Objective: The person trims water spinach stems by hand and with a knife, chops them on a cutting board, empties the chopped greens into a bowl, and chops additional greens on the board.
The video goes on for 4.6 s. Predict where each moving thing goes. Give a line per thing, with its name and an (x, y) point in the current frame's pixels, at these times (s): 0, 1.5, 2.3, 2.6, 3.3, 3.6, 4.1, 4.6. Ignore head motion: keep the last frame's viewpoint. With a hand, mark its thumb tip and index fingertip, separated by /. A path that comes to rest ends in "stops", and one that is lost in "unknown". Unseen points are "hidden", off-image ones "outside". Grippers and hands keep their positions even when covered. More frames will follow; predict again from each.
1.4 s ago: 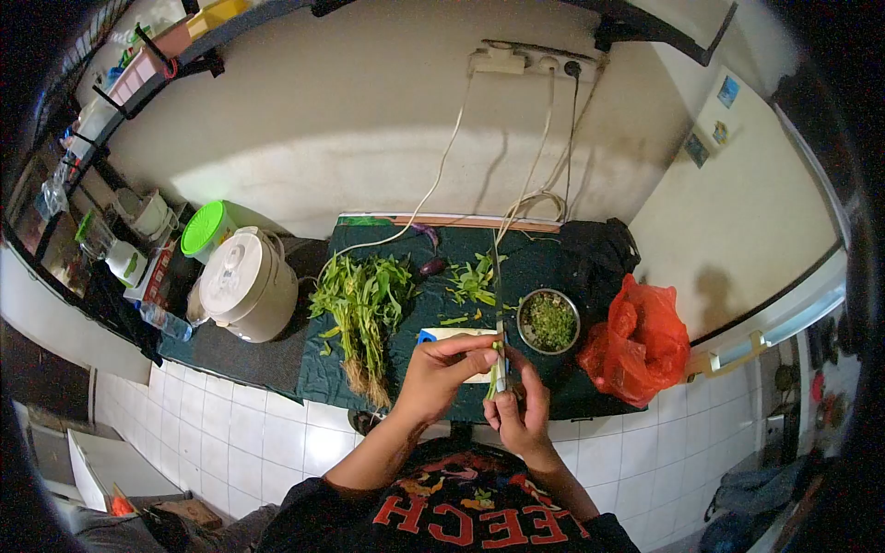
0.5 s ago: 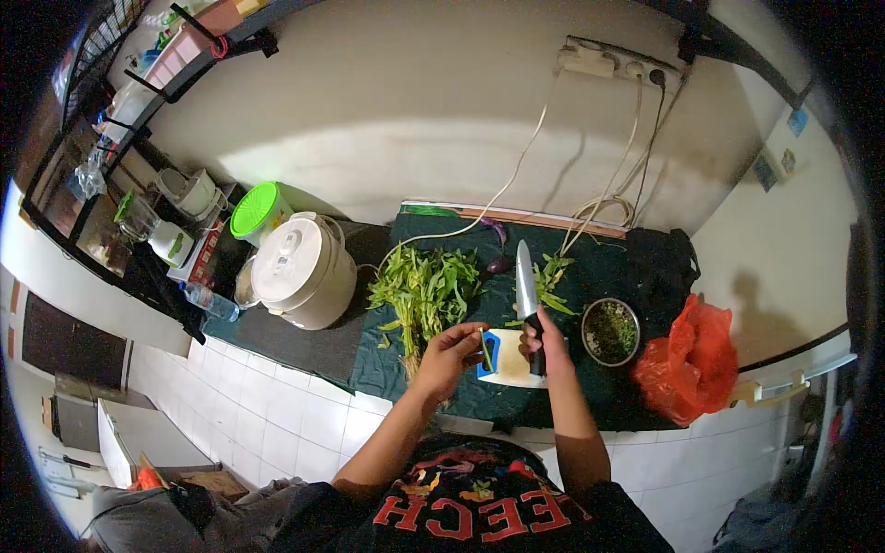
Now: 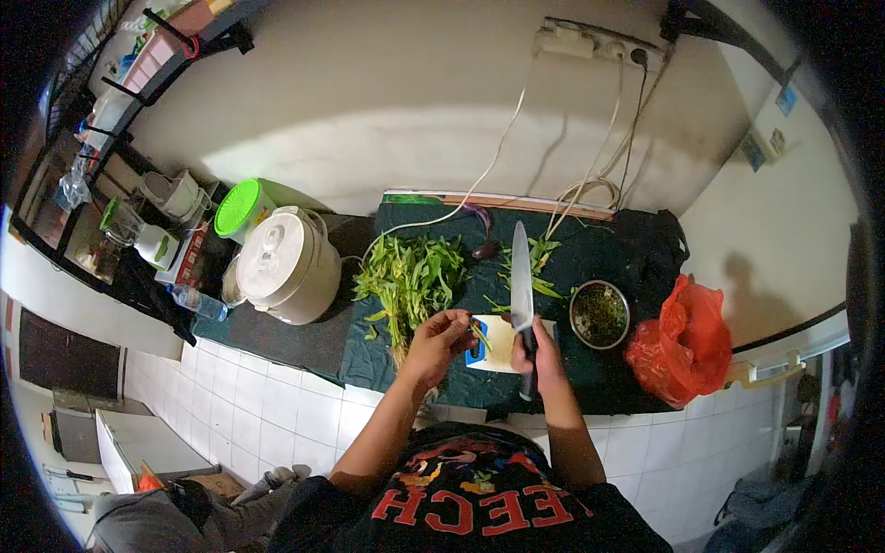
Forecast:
large kitchen knife with black handle: (523, 304) (562, 334) (552, 333) (550, 336) (549, 344) (551, 349) (553, 349) (559, 349)
short water spinach stem: (478, 333) (533, 338) (536, 336) (535, 336) (537, 346) (541, 352) (547, 361) (545, 366)
left hand: (462, 317)/(467, 317) (538, 348)/(541, 317) (537, 342)/(542, 319) (535, 343)/(541, 322) (539, 352)/(545, 332) (542, 359)/(549, 343) (549, 368)/(557, 350) (541, 355)/(546, 324)
right hand: (538, 317)/(506, 324) (583, 381)/(546, 370) (575, 391)/(550, 358) (573, 392)/(552, 358) (566, 402)/(551, 369) (570, 408)/(557, 370) (567, 406)/(560, 378) (573, 410)/(563, 371)

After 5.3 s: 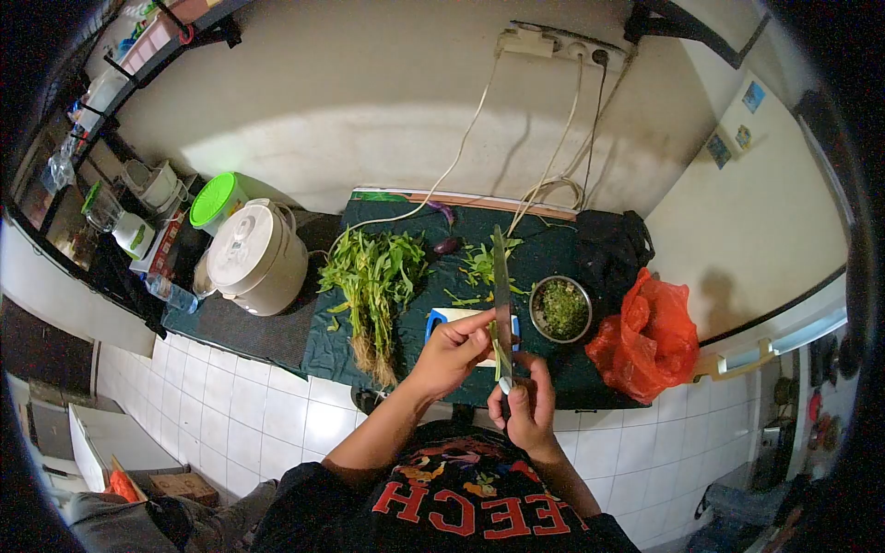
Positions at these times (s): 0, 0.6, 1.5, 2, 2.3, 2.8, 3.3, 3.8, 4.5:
large kitchen knife with black handle: (503, 322) (505, 323) (504, 320) (509, 325) (513, 324) (516, 323) (515, 327) (518, 327) (522, 336)
short water spinach stem: (496, 354) (502, 360) (502, 357) (505, 359) (506, 359) (506, 359) (505, 363) (507, 365) (509, 372)
left hand: (491, 336)/(505, 307) (490, 337)/(503, 325) (488, 328)/(502, 323) (494, 331)/(506, 324) (496, 330)/(509, 325) (496, 332)/(505, 325) (498, 338)/(506, 329) (497, 342)/(509, 335) (500, 348)/(513, 346)
right hand: (518, 387)/(507, 354) (518, 385)/(514, 347) (512, 383)/(509, 351) (515, 379)/(510, 355) (515, 381)/(510, 359) (513, 381)/(510, 361) (512, 388)/(510, 367) (519, 387)/(514, 365) (519, 394)/(525, 368)

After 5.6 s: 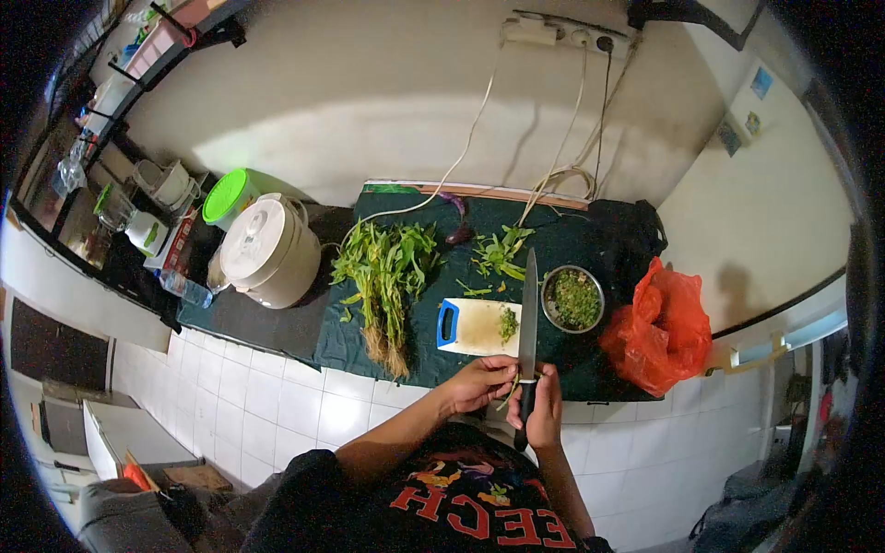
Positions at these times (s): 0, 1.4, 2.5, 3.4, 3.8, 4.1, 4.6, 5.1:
large kitchen knife with black handle: (528, 343) (582, 359) (507, 317) (490, 235) (477, 225) (469, 264) (459, 261) (460, 259)
short water spinach stem: (477, 292) (480, 288) (449, 276) (438, 280) (427, 275) (417, 261) (429, 262) (435, 260)
left hand: (508, 367)/(520, 364) (471, 283)/(474, 280) (436, 262)/(444, 254) (428, 277)/(440, 247) (418, 280)/(431, 247) (402, 261)/(425, 234) (418, 266)/(438, 239) (427, 265)/(444, 247)
right hand: (550, 372)/(528, 368) (596, 388)/(578, 381) (518, 360)/(517, 346) (455, 305)/(473, 289) (445, 297)/(457, 284) (481, 322)/(454, 311) (471, 321)/(454, 302) (471, 315)/(452, 302)

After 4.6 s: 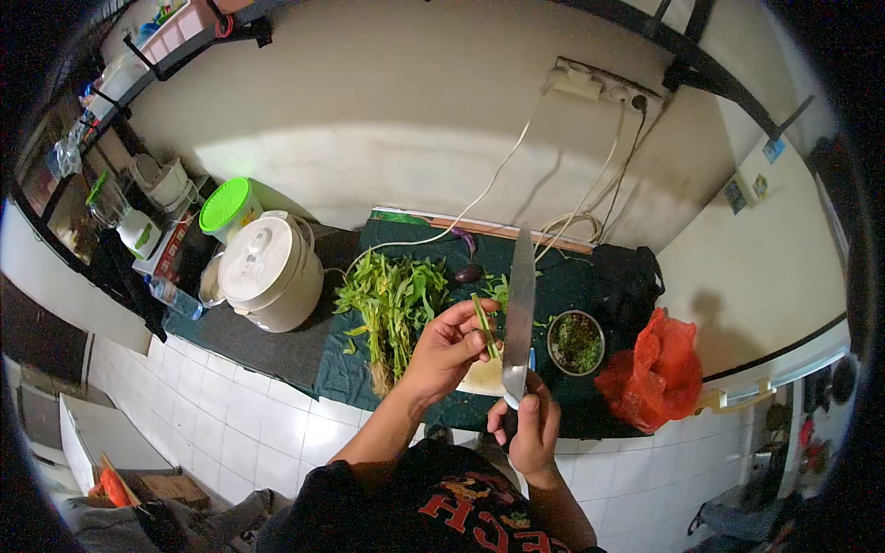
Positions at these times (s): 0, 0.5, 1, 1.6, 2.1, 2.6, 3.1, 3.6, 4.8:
large kitchen knife with black handle: (519, 332) (519, 329) (520, 333) (519, 351) (513, 354) (500, 353) (496, 366) (503, 364) (529, 348)
short water spinach stem: (484, 328) (488, 324) (494, 332) (496, 344) (500, 357) (486, 361) (489, 383) (490, 381) (518, 387)
left hand: (481, 336)/(493, 303) (485, 332)/(498, 312) (488, 337)/(502, 317) (488, 349)/(500, 336) (497, 362)/(514, 345) (476, 353)/(483, 319) (480, 369)/(491, 333) (475, 365)/(487, 334) (504, 365)/(511, 353)
right hand: (534, 393)/(506, 368) (535, 388)/(504, 368) (535, 397)/(508, 367) (520, 410)/(512, 368) (518, 415)/(509, 373) (511, 413)/(481, 395) (507, 426)/(483, 389) (510, 424)/(485, 390) (529, 408)/(505, 384)

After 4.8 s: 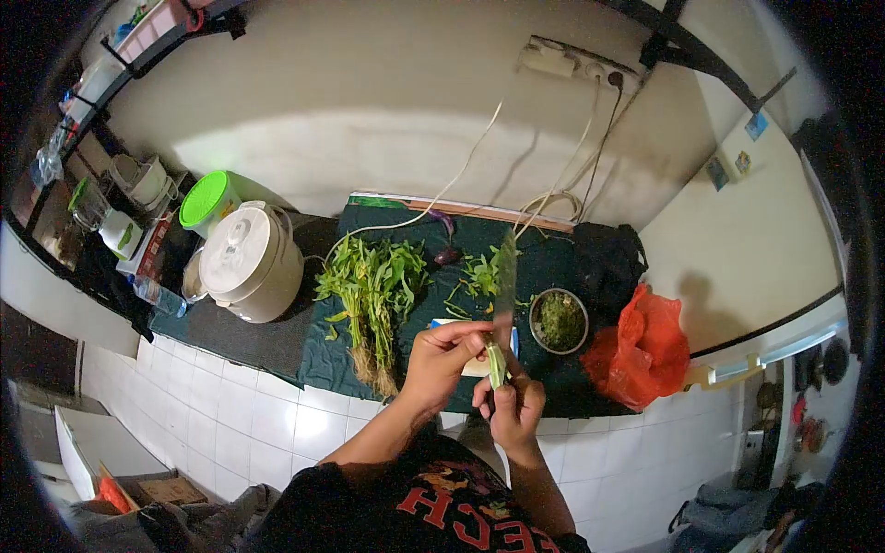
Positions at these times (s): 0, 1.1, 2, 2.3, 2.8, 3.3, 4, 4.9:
large kitchen knife with black handle: (503, 321) (515, 292) (465, 259) (485, 251) (474, 294) (492, 267) (463, 288) (444, 288)
short water spinach stem: (495, 362) (513, 291) (480, 281) (470, 290) (454, 312) (455, 297) (437, 296) (430, 304)
left hand: (480, 340)/(487, 327) (501, 280)/(509, 272) (471, 271)/(474, 268) (470, 279)/(470, 279) (444, 299)/(446, 299) (448, 295)/(447, 281) (427, 297)/(438, 279) (423, 304)/(433, 290)
right hand: (505, 383)/(482, 359) (510, 312)/(508, 284) (483, 291)/(481, 266) (496, 269)/(487, 287) (476, 301)/(471, 312) (468, 319)/(480, 300) (491, 340)/(453, 331) (461, 344)/(439, 322)

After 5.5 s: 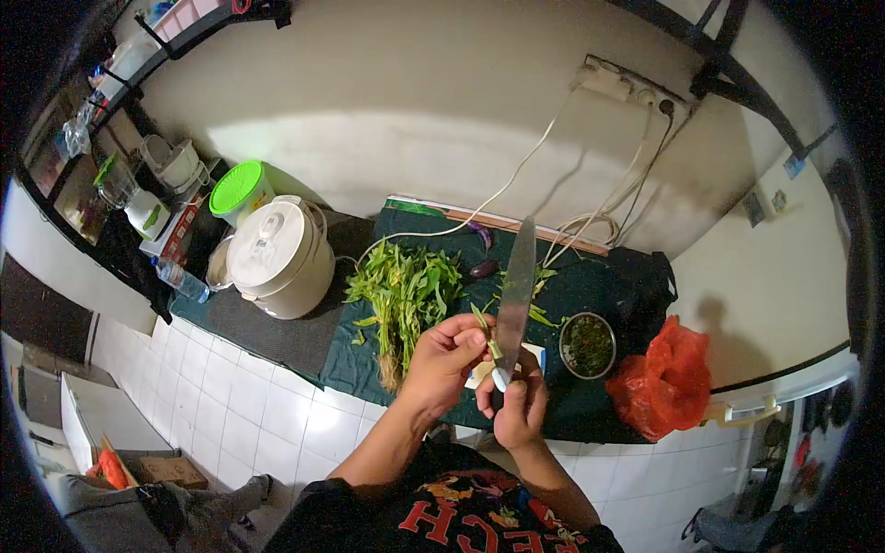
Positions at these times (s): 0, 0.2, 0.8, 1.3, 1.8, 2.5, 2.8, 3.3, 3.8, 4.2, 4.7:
large kitchen knife with black handle: (513, 315) (512, 320) (515, 327) (505, 339) (514, 337) (493, 325) (486, 328) (471, 322) (576, 416) (571, 425) (577, 407)
short water spinach stem: (487, 333) (486, 335) (490, 355) (486, 365) (486, 370) (472, 372) (467, 385) (465, 401) (475, 338) hidden hidden
left hand: (480, 333)/(489, 320) (481, 338)/(488, 324) (482, 348)/(484, 315) (475, 353)/(483, 323) (481, 356)/(492, 325) (460, 345)/(468, 324) (461, 352)/(471, 330) (461, 370)/(478, 322) (475, 327)/(473, 324) (479, 328)/(477, 312) (492, 303)/(494, 297)
right hand: (521, 379)/(494, 349) (519, 387)/(495, 350) (524, 399)/(500, 358) (505, 402)/(494, 356) (509, 404)/(502, 346) (491, 397)/(483, 341) (486, 404)/(483, 340) (492, 397)/(482, 349) (582, 438)/(575, 424) (574, 440)/(572, 431) (579, 427)/(582, 421)

